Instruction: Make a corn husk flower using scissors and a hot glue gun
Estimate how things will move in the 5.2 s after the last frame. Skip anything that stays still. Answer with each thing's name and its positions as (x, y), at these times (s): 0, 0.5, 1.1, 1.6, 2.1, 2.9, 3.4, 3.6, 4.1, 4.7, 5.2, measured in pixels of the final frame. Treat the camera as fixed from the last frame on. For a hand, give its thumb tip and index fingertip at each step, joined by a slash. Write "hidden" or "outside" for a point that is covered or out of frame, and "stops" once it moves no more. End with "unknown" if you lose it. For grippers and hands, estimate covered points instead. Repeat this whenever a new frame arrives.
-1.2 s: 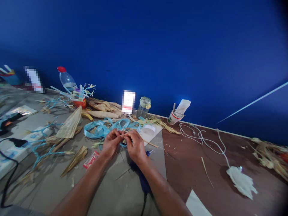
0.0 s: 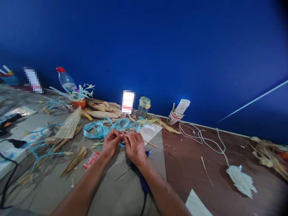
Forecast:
small corn husk piece: (124, 134) (127, 133) (125, 136) (126, 139) (127, 138) (127, 137) (128, 135) (128, 133) (128, 138) (128, 134) (128, 137)
left hand: (124, 135)/(119, 138) (126, 137)/(125, 137) (126, 137)/(124, 137) (129, 139)/(126, 137) (129, 140)/(125, 141) (129, 139)/(126, 142) (129, 140)/(126, 142) (128, 140)/(126, 141) (130, 140)/(126, 142) (125, 136)/(123, 140) (128, 138)/(127, 142)
right hand: (127, 137)/(124, 140) (129, 133)/(129, 138) (125, 135)/(127, 138) (127, 139)/(130, 138) (128, 139)/(128, 137) (129, 138)/(126, 137) (130, 134)/(130, 141) (131, 131)/(132, 140) (130, 136)/(130, 141) (133, 134)/(131, 137) (130, 136)/(128, 140)

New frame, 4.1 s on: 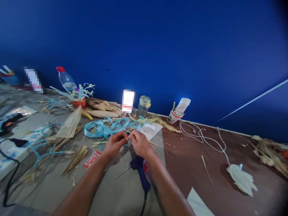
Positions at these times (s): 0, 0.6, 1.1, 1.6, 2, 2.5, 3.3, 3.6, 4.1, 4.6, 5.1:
small corn husk piece: (128, 137) (128, 133) (128, 136) (127, 134) (127, 136) (126, 134) (128, 132) (129, 132) (130, 131) (130, 132) (132, 130)
left hand: (130, 139)/(126, 141) (125, 135)/(123, 139) (128, 137)/(128, 141) (128, 137)/(127, 140) (127, 138)/(126, 141) (126, 137)/(125, 139) (121, 130)/(121, 130) (120, 137)/(121, 139) (123, 140)/(123, 140) (120, 154)/(121, 159) (122, 141)/(122, 143)
right hand: (130, 135)/(130, 140) (133, 133)/(131, 136) (130, 135)/(128, 139) (129, 132)/(131, 140) (129, 135)/(128, 139) (128, 135)/(127, 138) (130, 133)/(130, 137) (132, 133)/(131, 136) (133, 133)/(132, 136) (132, 134)/(132, 137) (135, 131)/(135, 135)

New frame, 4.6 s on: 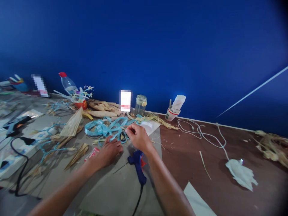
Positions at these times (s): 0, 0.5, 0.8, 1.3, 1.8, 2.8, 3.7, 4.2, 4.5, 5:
small corn husk piece: (125, 128) (127, 126) (130, 124) (129, 127) (115, 123) (116, 123) (115, 123) (115, 123) (114, 122) (117, 124)
left hand: (119, 151)/(120, 155) (119, 137)/(119, 139) (126, 126)/(127, 122) (126, 129)/(127, 129) (115, 124)/(115, 123) (115, 125)/(115, 124) (114, 124)/(114, 123) (115, 124)/(115, 124) (114, 123)/(114, 123) (117, 125)/(116, 125)
right hand: (128, 130)/(127, 133) (129, 127)/(129, 131) (132, 124)/(132, 128) (131, 125)/(131, 129) (122, 139)/(121, 141) (124, 137)/(122, 139) (127, 136)/(126, 138) (125, 137)/(124, 139) (130, 129)/(130, 131) (126, 132)/(125, 134)

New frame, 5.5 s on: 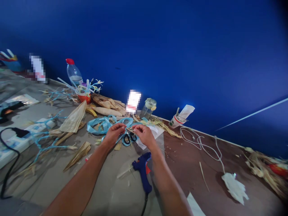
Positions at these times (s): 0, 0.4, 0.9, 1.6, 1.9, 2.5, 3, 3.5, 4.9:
blue hot glue gun: (142, 164) (142, 164) (142, 164) (142, 164) (142, 164) (142, 164) (142, 164) (142, 164) (146, 160)
left hand: (126, 127)/(125, 126) (129, 133)/(131, 131) (129, 133)/(129, 133) (131, 132)/(129, 131) (131, 132)/(130, 131) (130, 130)/(128, 129) (128, 128)/(125, 127) stops
right hand: (134, 130)/(133, 132) (136, 134)/(135, 137) (136, 135)/(135, 137) (133, 129)/(133, 131) (133, 130)/(133, 133) (133, 134)/(133, 138) (133, 137)/(130, 139) (130, 147)/(129, 148) (148, 169)/(150, 152)

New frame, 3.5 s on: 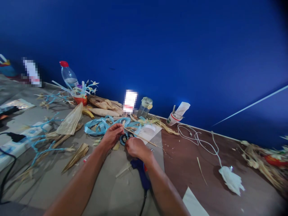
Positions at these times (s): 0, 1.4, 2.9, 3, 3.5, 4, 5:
blue hot glue gun: (140, 166) (144, 158) (135, 141) stops
right hand: (127, 147)/(127, 148) (146, 167)/(147, 151) (130, 147)/(132, 147) stops

